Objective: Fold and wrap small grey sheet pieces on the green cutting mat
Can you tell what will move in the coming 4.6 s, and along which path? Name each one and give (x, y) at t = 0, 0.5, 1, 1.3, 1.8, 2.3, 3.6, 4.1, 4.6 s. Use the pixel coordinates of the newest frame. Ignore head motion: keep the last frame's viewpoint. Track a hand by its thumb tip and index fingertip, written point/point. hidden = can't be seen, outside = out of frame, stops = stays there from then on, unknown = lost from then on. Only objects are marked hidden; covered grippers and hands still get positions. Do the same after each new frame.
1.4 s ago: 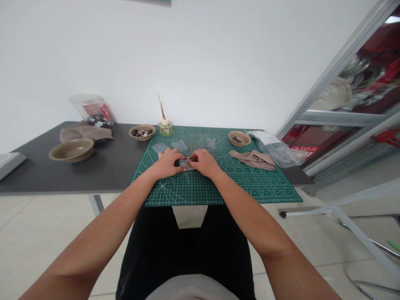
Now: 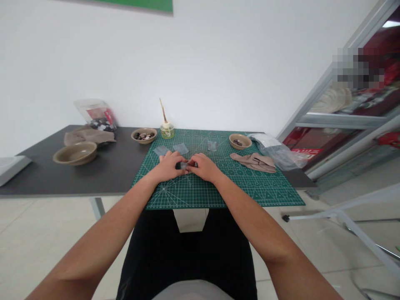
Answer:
left hand: (188, 172)/(187, 165) (188, 172)/(186, 164) (188, 172)/(187, 164) (188, 172)/(186, 164) (188, 172)/(186, 164) (188, 172)/(186, 164) (188, 172)/(187, 165) (186, 168)/(188, 161) (184, 162)/(182, 162)

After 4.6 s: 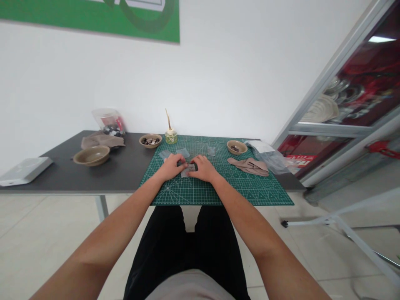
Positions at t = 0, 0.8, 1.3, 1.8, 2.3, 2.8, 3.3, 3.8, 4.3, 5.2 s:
small folded grey sheet packet: (188, 169) (196, 158) (193, 161) (188, 160) (183, 156) (186, 159) stops
right hand: (187, 174)/(191, 165) (196, 162)/(197, 161) (194, 163)/(196, 164) (192, 163)/(185, 158) (188, 166)/(180, 157) (189, 165)/(183, 155) stops

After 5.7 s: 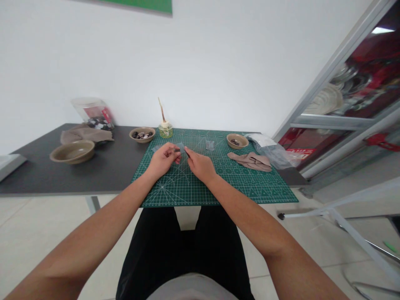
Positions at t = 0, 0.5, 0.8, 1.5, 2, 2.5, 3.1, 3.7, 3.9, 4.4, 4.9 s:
left hand: (181, 154)/(178, 150) (183, 156)/(177, 155) (181, 159)/(177, 157) (182, 156)/(177, 155) (183, 156)/(178, 155) (182, 153)/(175, 152) (185, 159)/(178, 154) (185, 159)/(183, 155) (184, 159)/(182, 158) (184, 159)/(180, 160) (186, 161)/(184, 158)
right hand: (189, 158)/(184, 147) (187, 161)/(181, 150) (186, 162)/(178, 152) (187, 161)/(180, 151) (187, 161)/(180, 150) (189, 158)/(184, 149) (186, 159)/(182, 154) (187, 158)/(183, 155) (186, 158)/(184, 155) (186, 158)/(186, 157) (188, 157)/(188, 158)

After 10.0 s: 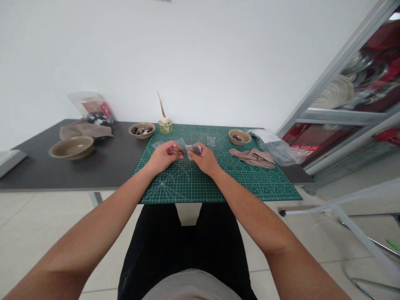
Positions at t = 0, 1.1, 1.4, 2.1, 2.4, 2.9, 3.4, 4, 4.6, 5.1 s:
small folded grey sheet packet: (194, 150) (191, 153) (191, 153) (190, 154) (190, 154) (190, 153) (190, 153) (194, 152) (187, 160) (185, 163)
right hand: (188, 152)/(192, 153) (186, 156)/(188, 156) (186, 156)/(188, 156) (184, 157)/(188, 157) (184, 157)/(189, 157) (185, 156)/(189, 156) (185, 155)/(188, 156) (191, 152)/(194, 145) (184, 161)/(188, 150) (182, 162)/(183, 157)

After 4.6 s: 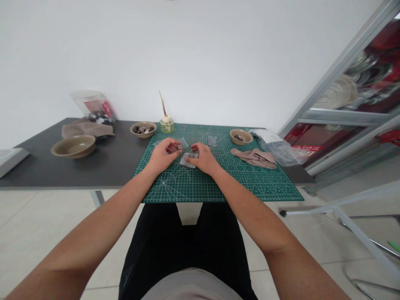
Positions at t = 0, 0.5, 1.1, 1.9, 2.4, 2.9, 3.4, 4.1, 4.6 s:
left hand: (182, 151)/(180, 146) (185, 162)/(183, 157) (183, 163)/(187, 158) stops
right hand: (186, 160)/(190, 150) (183, 162)/(185, 157) (186, 162)/(187, 161) (188, 163)/(190, 163) stops

